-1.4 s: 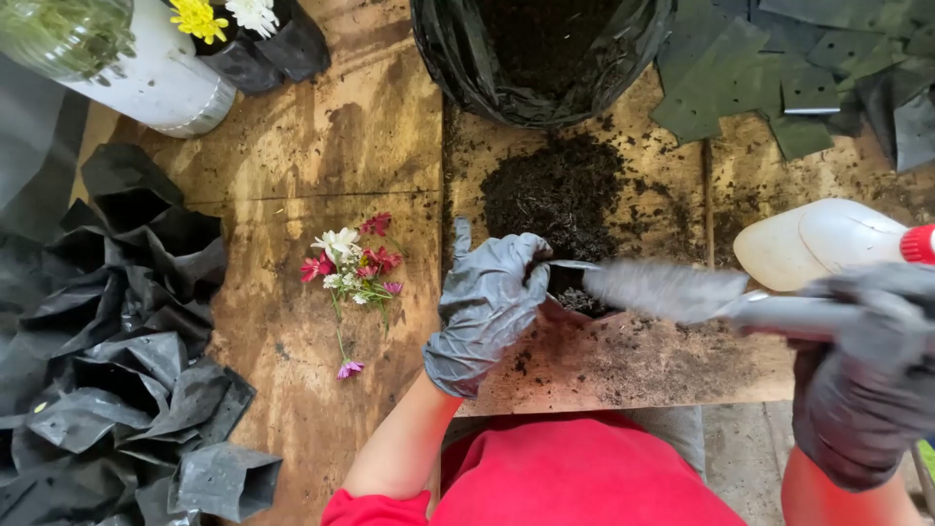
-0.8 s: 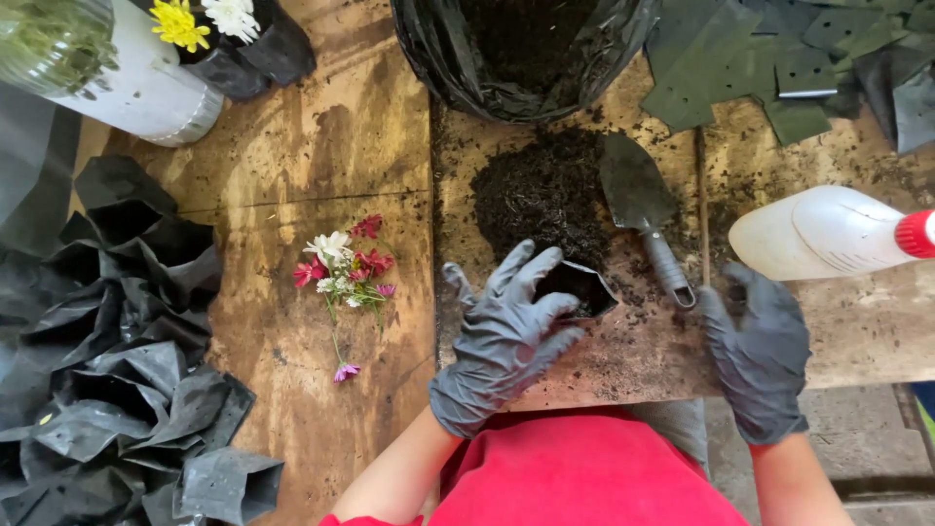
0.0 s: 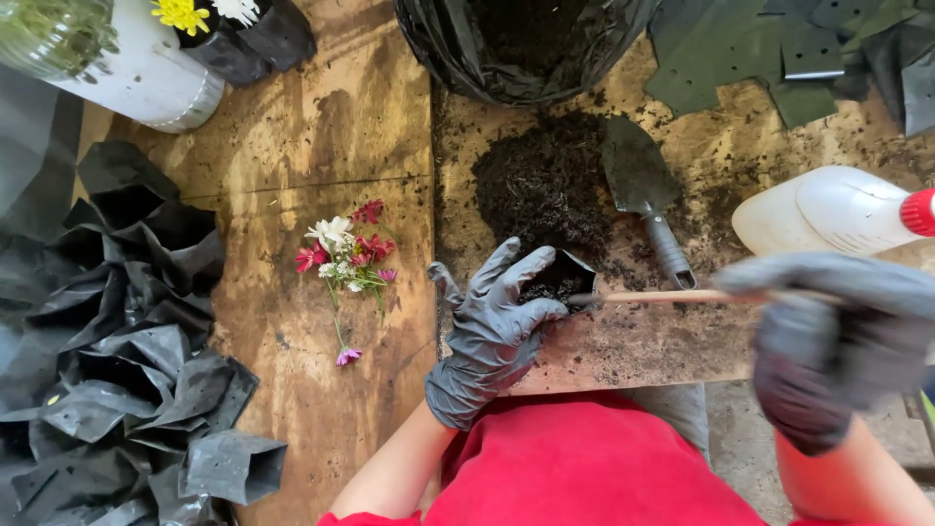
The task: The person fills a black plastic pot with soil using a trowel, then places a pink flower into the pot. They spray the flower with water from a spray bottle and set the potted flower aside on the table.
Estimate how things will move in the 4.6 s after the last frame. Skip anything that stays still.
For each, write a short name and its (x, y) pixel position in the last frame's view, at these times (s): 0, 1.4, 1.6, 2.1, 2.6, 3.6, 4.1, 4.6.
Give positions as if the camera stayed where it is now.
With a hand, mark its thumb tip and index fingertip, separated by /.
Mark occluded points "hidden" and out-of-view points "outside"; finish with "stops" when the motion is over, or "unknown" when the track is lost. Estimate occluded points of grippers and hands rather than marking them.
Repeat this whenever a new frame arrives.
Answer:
thin wooden stick: (687, 297) (616, 288) (601, 293) (630, 288) (635, 283) (550, 269) (590, 264) (635, 291)
left hand: (557, 316)/(562, 316) (590, 315)/(528, 248) (594, 309)/(528, 245) (570, 298)/(575, 281) (574, 328)/(571, 295) (538, 267)/(527, 261) (565, 246)/(562, 240) (492, 263)/(510, 241)
right hand: (781, 303)/(720, 298) (608, 300)/(610, 273) (607, 293)/(600, 280) (646, 283)/(646, 278) (651, 279)/(654, 277) (560, 278)/(546, 271) (615, 276)/(599, 264) (663, 309)/(649, 288)

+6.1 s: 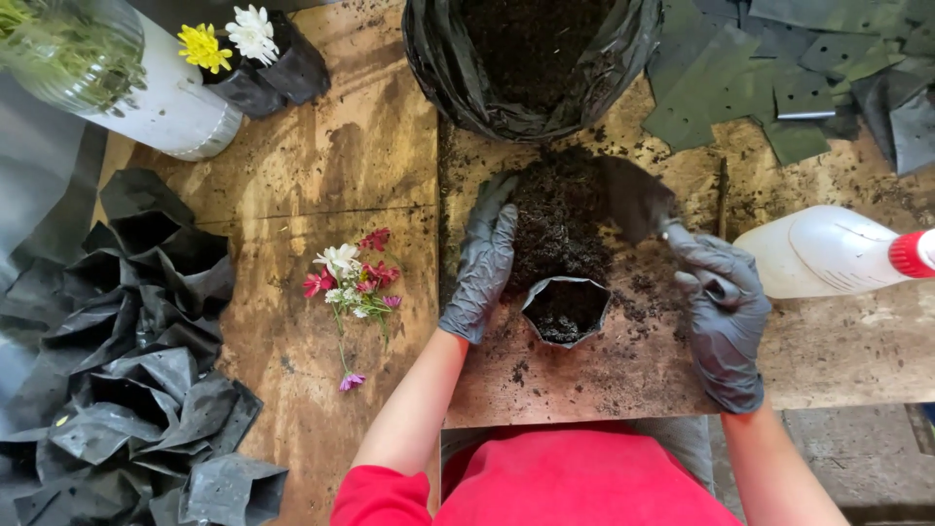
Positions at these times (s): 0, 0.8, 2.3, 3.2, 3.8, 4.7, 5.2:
metal garden trowel: (654, 218) (635, 245) (648, 330) (672, 311) (644, 274) (692, 293) (650, 335)
left hand: (512, 206)/(515, 176) (553, 219)/(568, 179) (531, 295)/(525, 292) (503, 251)/(503, 214) (512, 252)/(513, 219) (541, 285)/(529, 271) (544, 280)/(536, 281)
right hand: (679, 267)/(689, 252) (700, 279)/(698, 263) (674, 339)/(674, 342) (734, 334)/(734, 322) (692, 307)/(694, 298) (778, 318)/(793, 310) (722, 363)/(731, 356)

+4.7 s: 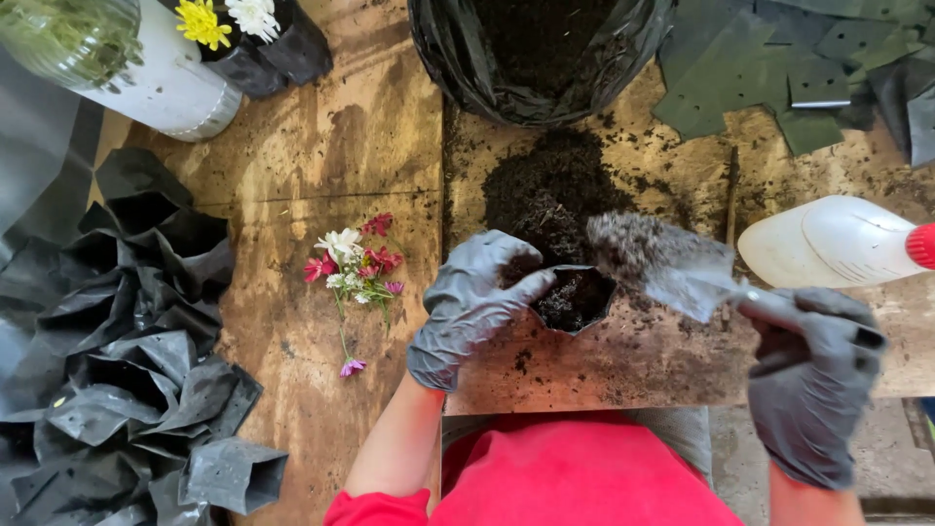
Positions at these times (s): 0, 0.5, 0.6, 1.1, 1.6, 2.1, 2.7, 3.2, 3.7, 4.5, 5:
metal garden trowel: (704, 282) (662, 324) (656, 333) (659, 336) (726, 357) (728, 304) (649, 160) (651, 231) (666, 275) (699, 261) (674, 258)
left hand: (550, 272)/(538, 257) (553, 267)/(544, 268) (553, 268)/(543, 269) (560, 285)/(549, 250) (505, 230)/(509, 209) (489, 213)/(475, 177) (560, 152)/(549, 141) (580, 178)/(606, 181) (488, 212)/(492, 180) (538, 225)/(555, 195) (546, 276)/(542, 263)
right hand: (793, 309)/(808, 300) (734, 353)/(744, 346) (703, 386)/(698, 360) (775, 430)/(737, 391) (821, 380)/(812, 359) (747, 356)/(737, 354) (666, 222)/(671, 197) (678, 296)/(674, 281) (695, 332)/(695, 316) (746, 309)/(752, 295) (730, 294)/(733, 281)

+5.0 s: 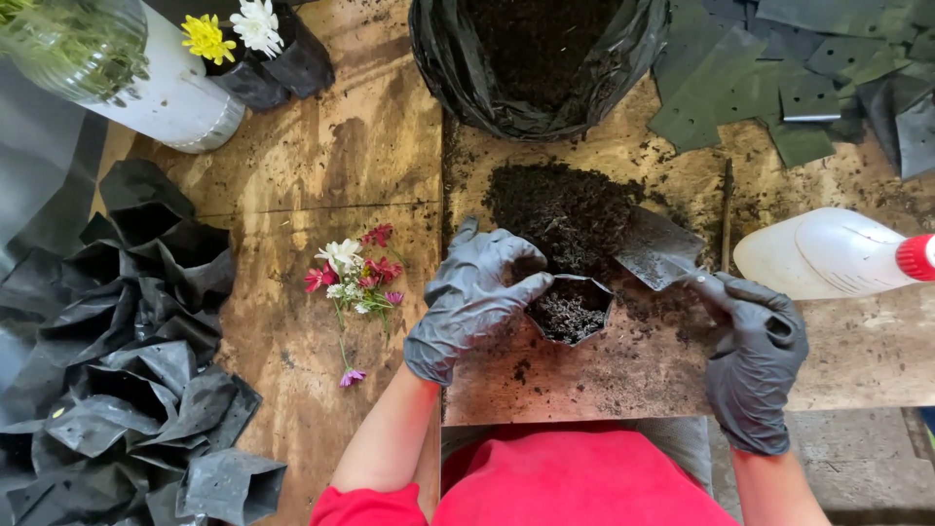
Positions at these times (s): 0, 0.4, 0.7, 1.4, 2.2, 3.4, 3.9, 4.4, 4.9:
metal garden trowel: (673, 260) (702, 283) (682, 317) (697, 312) (659, 255) stops
thin wooden stick: (726, 222) (726, 222) (726, 222) (726, 222) (726, 222) (691, 338) (647, 342) (583, 336) (592, 307)
left hand: (547, 277)/(543, 265) (558, 273)/(550, 261) (556, 270)/(551, 267) (559, 276)/(551, 265) (538, 287)/(527, 262) (546, 323)/(563, 326) (562, 326)/(557, 292) (549, 331)/(554, 312) (541, 333)/(552, 333)
right hand: (729, 296)/(732, 283) (778, 317)/(781, 309) (795, 361)/(800, 352) (770, 388)/(763, 369) (626, 287)/(617, 259) (787, 348)/(804, 359) (635, 325)/(632, 319) (575, 312)/(557, 311) (587, 296)/(565, 294)

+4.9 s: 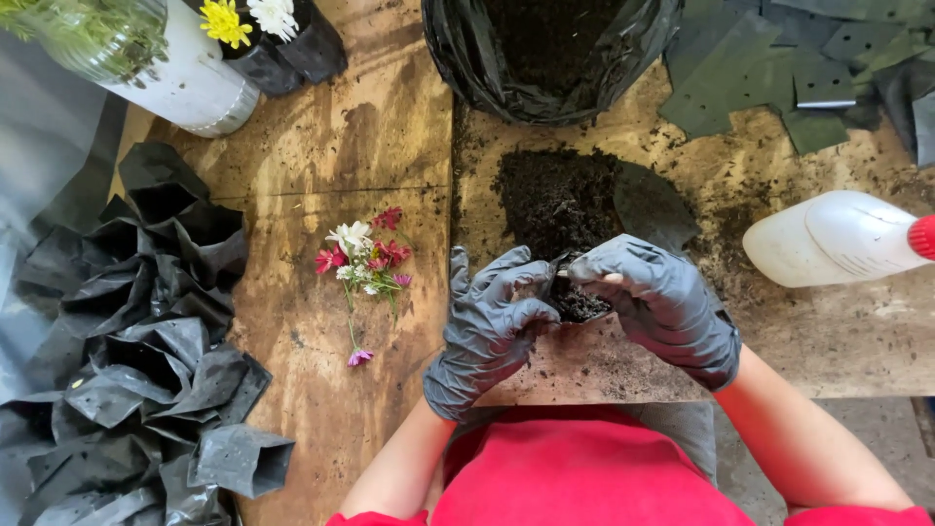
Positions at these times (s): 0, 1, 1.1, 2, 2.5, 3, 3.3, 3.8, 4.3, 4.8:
metal garden trowel: (660, 222) (660, 222) (660, 222) (660, 222) (660, 222) (660, 222) (660, 222) (660, 222) (769, 307) (710, 323)
thin wooden stick: (596, 278) (672, 296) (649, 293) (630, 294) (644, 308) (763, 301) (733, 213) stops
left hand: (546, 316)/(557, 316) (578, 266)/(570, 244) (597, 268)/(588, 248) (589, 320)/(593, 308) (579, 346)/(541, 255) (600, 318)/(549, 250) (597, 324)/(543, 251) (597, 315)/(541, 250) (584, 340)/(532, 251) (526, 300)/(486, 245)
right hand: (592, 277)/(570, 275) (664, 289)/(666, 285) (636, 288)/(628, 282) (615, 297)/(604, 291) (656, 315)/(635, 306) (760, 340)/(767, 329) (742, 310)/(715, 280) (652, 282)/(658, 240) (811, 394)/(770, 317) (749, 357)/(722, 319)

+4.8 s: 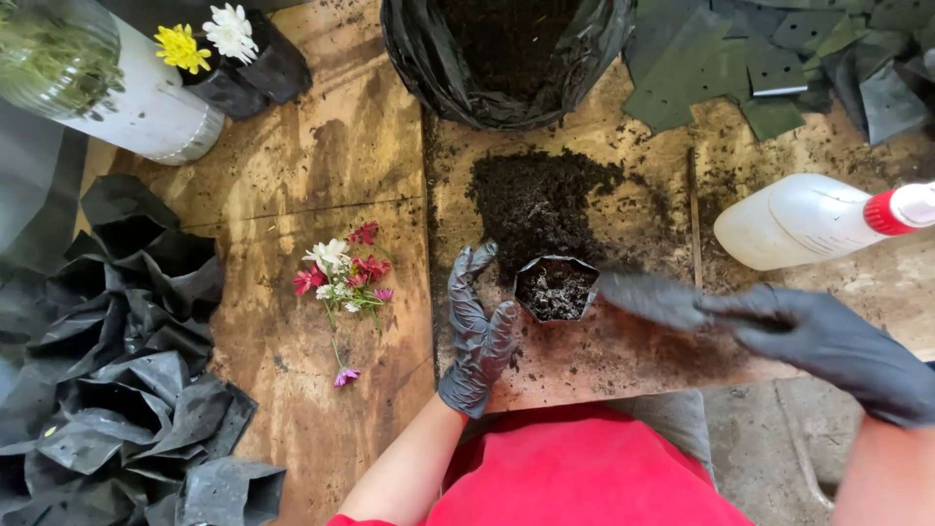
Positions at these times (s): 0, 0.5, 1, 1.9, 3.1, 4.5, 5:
metal garden trowel: (687, 307) (680, 308) (697, 279) (631, 210) (580, 294) (641, 244) (641, 244)
left hand: (508, 300)/(464, 249) (487, 287)/(460, 245) (489, 184)/(472, 151) (499, 178)/(501, 152) (510, 170)/(484, 143) (540, 278)/(545, 251) (558, 319)/(518, 231)
right hand: (731, 338)/(702, 302) (733, 348)/(703, 311) (777, 329)/(744, 312) (658, 254)/(652, 217) (670, 309)/(635, 301) (589, 267)/(586, 227) (623, 281)/(599, 241)

